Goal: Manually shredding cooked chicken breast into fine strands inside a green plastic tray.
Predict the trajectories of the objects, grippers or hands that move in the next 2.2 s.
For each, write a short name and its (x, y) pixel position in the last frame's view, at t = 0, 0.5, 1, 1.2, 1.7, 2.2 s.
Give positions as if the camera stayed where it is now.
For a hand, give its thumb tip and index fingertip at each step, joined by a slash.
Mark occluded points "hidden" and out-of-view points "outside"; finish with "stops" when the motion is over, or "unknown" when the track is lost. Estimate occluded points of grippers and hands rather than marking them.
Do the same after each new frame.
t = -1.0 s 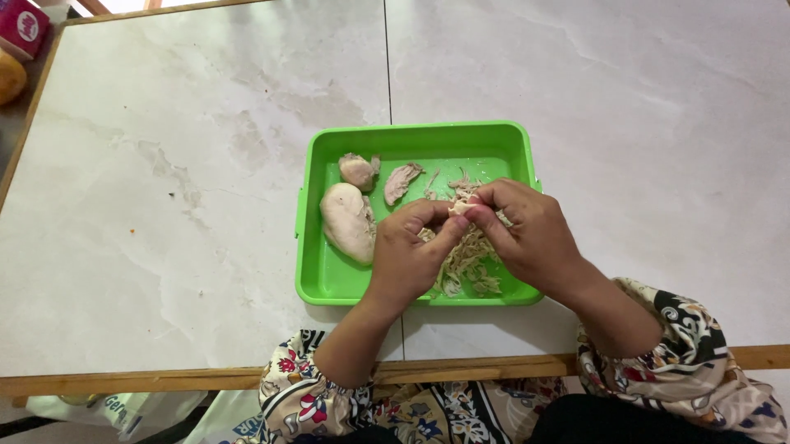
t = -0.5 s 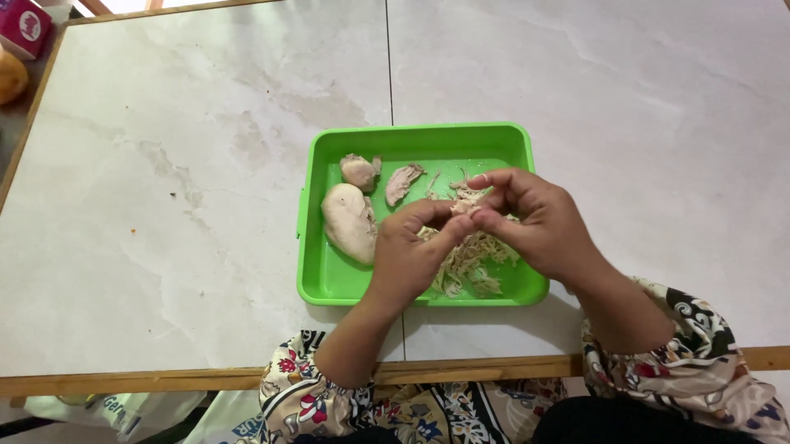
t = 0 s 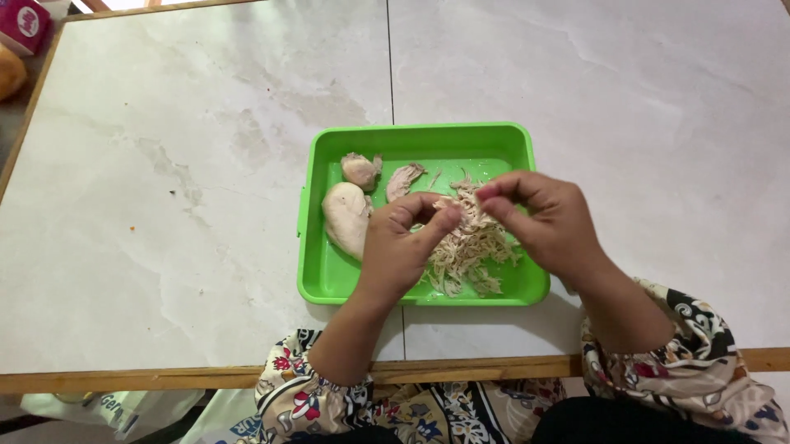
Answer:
small piece of cooked chicken: (446, 205) (447, 206) (461, 209) (462, 207) (461, 208) (452, 209)
right hand: (483, 205)/(482, 198) (494, 186)/(488, 184) (467, 221)/(463, 216) (468, 217)/(468, 220) (472, 217)/(471, 214) (497, 194)/(493, 193)

